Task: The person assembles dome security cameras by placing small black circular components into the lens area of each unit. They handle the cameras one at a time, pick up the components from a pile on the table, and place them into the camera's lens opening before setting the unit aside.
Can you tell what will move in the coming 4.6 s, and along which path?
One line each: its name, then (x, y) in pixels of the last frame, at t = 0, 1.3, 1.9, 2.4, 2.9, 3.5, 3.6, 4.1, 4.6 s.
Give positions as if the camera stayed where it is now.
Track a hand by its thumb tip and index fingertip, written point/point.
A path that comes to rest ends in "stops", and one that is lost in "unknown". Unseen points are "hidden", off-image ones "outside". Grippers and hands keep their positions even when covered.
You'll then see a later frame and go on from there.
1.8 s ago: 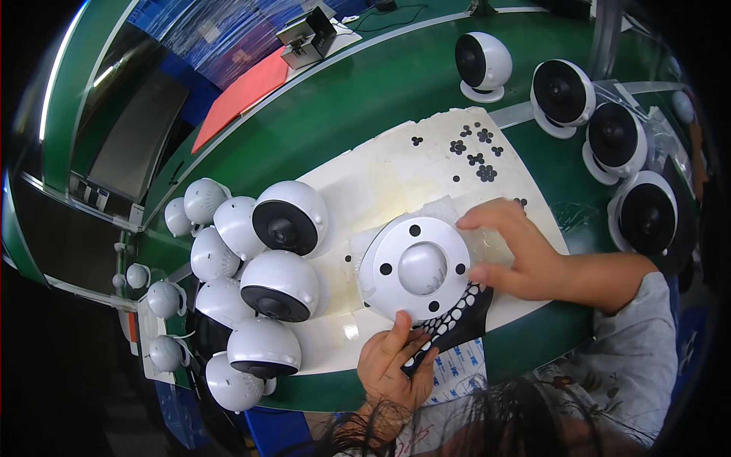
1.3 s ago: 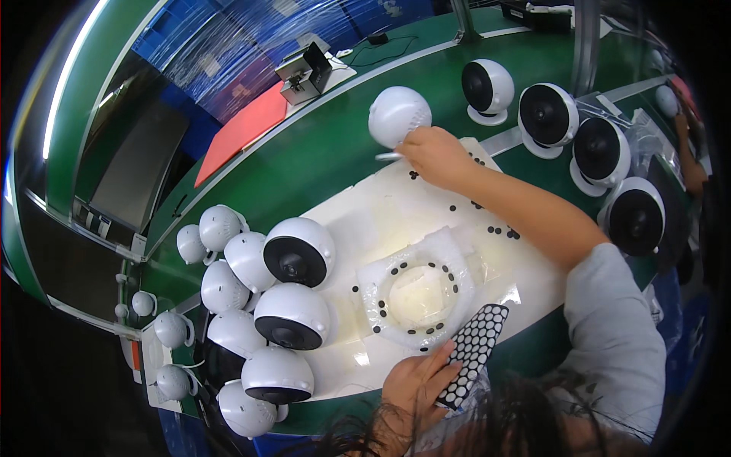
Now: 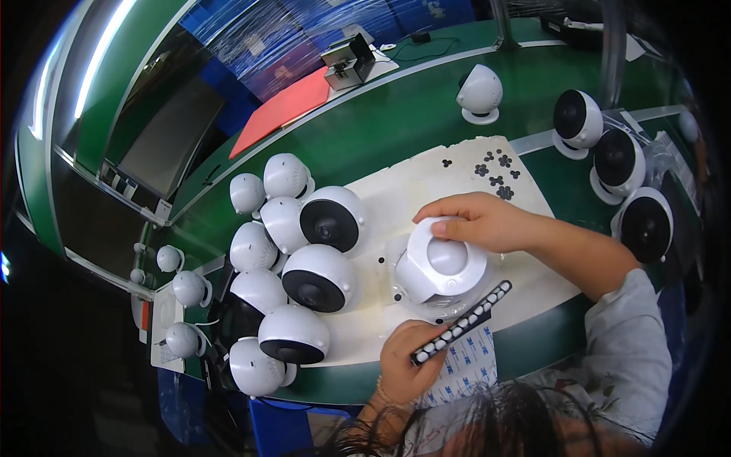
white dome camera: (441, 262) (438, 254) (441, 261) (437, 258) (424, 265) (432, 260) (434, 260) (433, 259) (440, 259)
sheet of black adhesive dots: (463, 323) (442, 326) (463, 316) (463, 322) (458, 332) (458, 326) stops
left hand: (442, 345)/(441, 324) (428, 336)/(416, 337) (438, 349)/(440, 323) (433, 349)/(439, 331) (438, 349)/(442, 330) (439, 352)/(443, 324) (439, 351)/(442, 324) (443, 348)/(441, 324) (443, 344)/(441, 326)
right hand: (436, 226)/(423, 214) (482, 310)/(466, 289) (459, 222)/(434, 163) (463, 235)/(433, 199) (436, 256)/(402, 214) (470, 293)/(463, 282) (466, 295)/(464, 287) (467, 301)/(463, 292) (473, 331)/(459, 321)

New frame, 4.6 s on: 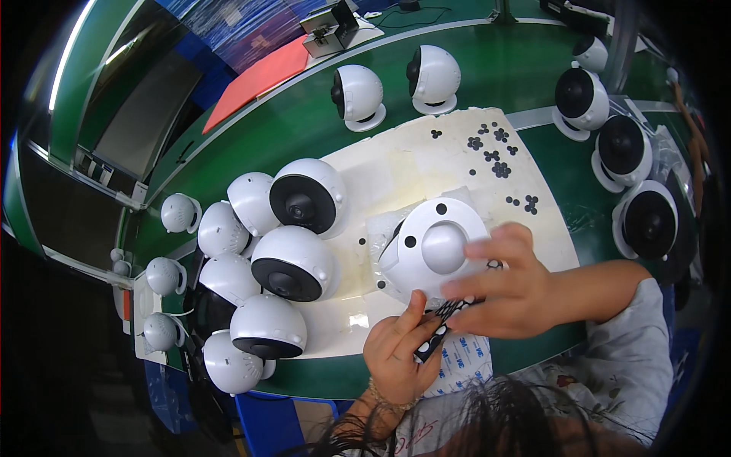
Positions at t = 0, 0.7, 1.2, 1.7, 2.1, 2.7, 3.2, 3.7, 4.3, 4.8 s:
white dome camera: (435, 249) (439, 246) (444, 246) (361, 100) (366, 94) (401, 80) stops
white dome camera: (434, 77) (434, 77) (434, 77) (434, 77) (434, 77) (513, 53) (519, 57) (534, 73) (569, 121) (569, 121)
white dome camera: (358, 95) (358, 95) (358, 95) (358, 95) (358, 95) (462, 56) (470, 50) (485, 68) (528, 125) (442, 251)
sheet of black adhesive dots: (448, 319) (457, 313) (459, 313) (472, 323) (471, 321) (474, 318) (472, 314) (475, 320) (472, 316) (469, 328)
left hand: (434, 339)/(432, 320) (436, 339)/(432, 321) (434, 335)/(432, 323) (438, 357)/(450, 333) (439, 359)/(448, 330) (442, 354)/(449, 326) (449, 351)/(450, 323) (448, 349)/(453, 328) (446, 340)/(449, 323) (433, 351)/(440, 334)
right hand: (471, 329)/(456, 321) (487, 262)/(485, 254) (487, 258)/(473, 247) (389, 148)/(376, 140) (402, 138)/(402, 128) (468, 89)/(489, 72) (468, 100)/(480, 80) (480, 117)/(495, 103) (514, 189)/(527, 167) (464, 197)/(453, 204)

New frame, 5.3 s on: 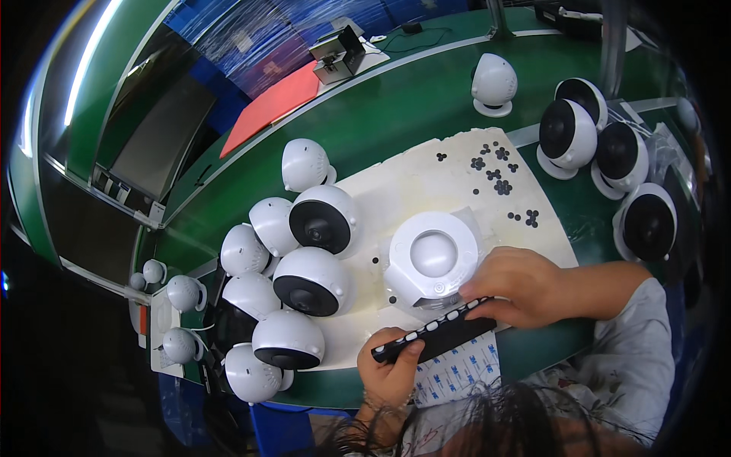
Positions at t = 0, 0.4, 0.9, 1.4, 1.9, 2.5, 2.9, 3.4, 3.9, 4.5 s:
sheet of black adhesive dots: (440, 331) (439, 328) (444, 322) (446, 319) (471, 320) (473, 324) (468, 333) stops
left hand: (416, 340)/(407, 337) (417, 338)/(407, 341) (421, 340)/(408, 342) (432, 343)/(423, 340) (442, 358)/(448, 339) (443, 356)/(451, 339) (443, 360)/(454, 333) (446, 350)/(453, 336) (446, 350)/(454, 333) (441, 354)/(453, 328)
right hand: (476, 319)/(459, 290) (491, 312)/(477, 307) (495, 295)/(487, 278) (481, 351)/(457, 354) (455, 229)/(429, 161) (461, 247)/(427, 224) (436, 264)/(400, 228) (440, 270)/(406, 248) (433, 264)/(407, 229) (460, 286)/(445, 276)

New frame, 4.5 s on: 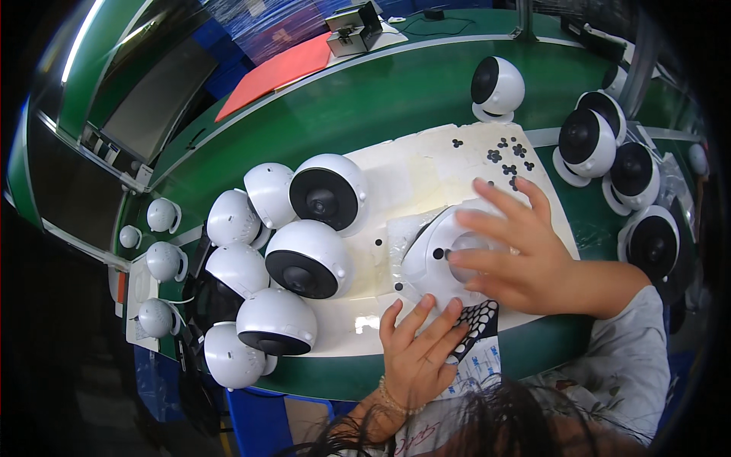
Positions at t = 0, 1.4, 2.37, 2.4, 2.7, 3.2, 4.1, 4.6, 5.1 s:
white dome camera: (453, 258) (474, 251) (474, 264) (472, 263) (500, 263) (514, 247) (495, 196) (503, 81) (589, 84)
white dome camera: (497, 87) (545, 83) (409, 170) (409, 170) (409, 170) (409, 170) (409, 170) (409, 170) (399, 156)
sheet of black adhesive dots: (474, 324) (481, 313) (479, 315) (475, 318) (461, 335) (480, 314) (485, 314) stops
left hand: (445, 350)/(462, 323) (450, 346)/(461, 326) (454, 338)/(456, 322) (453, 338)/(455, 322) (449, 339)/(452, 322) (451, 336)/(450, 325) (457, 346)/(460, 327) (471, 352)/(474, 324) (468, 345)/(472, 313)
right hand: (481, 280)/(470, 268) (526, 80)/(560, 66) (501, 269)/(500, 235) (496, 298)/(496, 274) (486, 341)/(488, 336) (505, 268)/(503, 258) (528, 187)/(514, 176) (500, 122)/(498, 118) (448, 204)/(427, 182)

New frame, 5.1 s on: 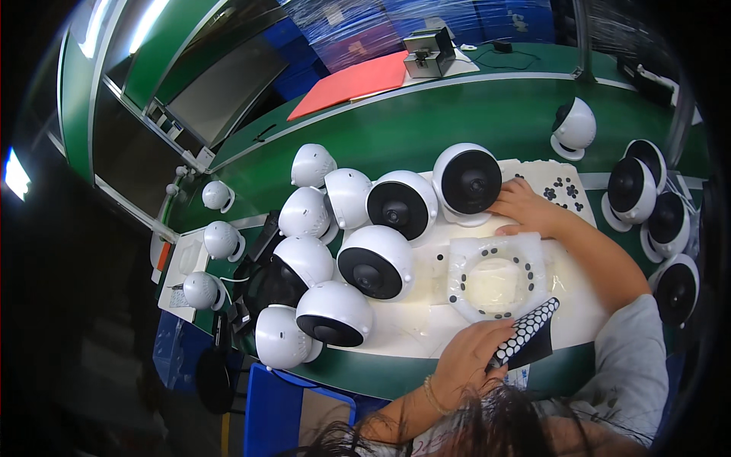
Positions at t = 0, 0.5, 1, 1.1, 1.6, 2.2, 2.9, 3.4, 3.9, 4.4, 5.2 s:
white dome camera: (467, 182) (532, 191) (504, 269) (506, 269) (506, 269) (506, 269) (506, 269) (513, 277) stops
sheet of black adhesive dots: (525, 332) (529, 335) (499, 329) (497, 333) (486, 346) (485, 345) (516, 323) (517, 334) (517, 334) (516, 335) (513, 339)
left hand: (502, 360)/(511, 329) (493, 360)/(510, 336) (471, 340)/(460, 333) (471, 339)/(460, 333) (481, 348)/(475, 341) (483, 350)/(484, 337) (483, 349)/(487, 330) (480, 359)/(489, 339) (479, 363)/(488, 340) (482, 352)/(483, 342) (482, 360)/(491, 338)
right hand: (502, 232)/(486, 209) (564, 173)/(550, 163) (532, 260)/(523, 225) (544, 302)/(541, 256) (517, 348)/(513, 340) (513, 363)/(501, 357) (514, 370)/(498, 378) (545, 250)/(530, 202) (546, 251)/(534, 203) (536, 256)/(529, 223) (516, 268)/(514, 229)

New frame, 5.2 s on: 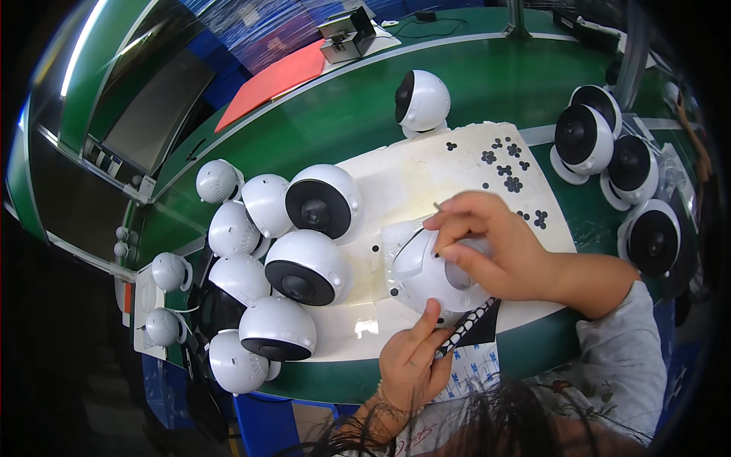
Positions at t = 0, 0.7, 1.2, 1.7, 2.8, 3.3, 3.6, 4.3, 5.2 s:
white dome camera: (445, 267) (443, 262) (446, 263) (445, 262) (448, 260) (448, 260) (450, 262) (449, 263) (502, 84)
sheet of black adhesive dots: (472, 324) (471, 327) (466, 330) (474, 317) (477, 317) (445, 340) (478, 320) (473, 321) (485, 325)
left hand: (442, 351)/(446, 328) (442, 349)/(445, 327) (447, 339)/(436, 332) (447, 339)/(440, 326) (447, 336)/(427, 341) (449, 337)/(438, 328) (451, 338)/(436, 328) (447, 338)/(432, 328) (464, 353)/(460, 333)
right hand: (453, 255)/(439, 212) (469, 273)/(456, 260) (475, 303)/(474, 296) (484, 242)/(481, 192) (461, 214)/(454, 158) (471, 342)/(470, 338) (505, 279)/(502, 269) (499, 284)/(497, 272) (500, 124)/(499, 114)

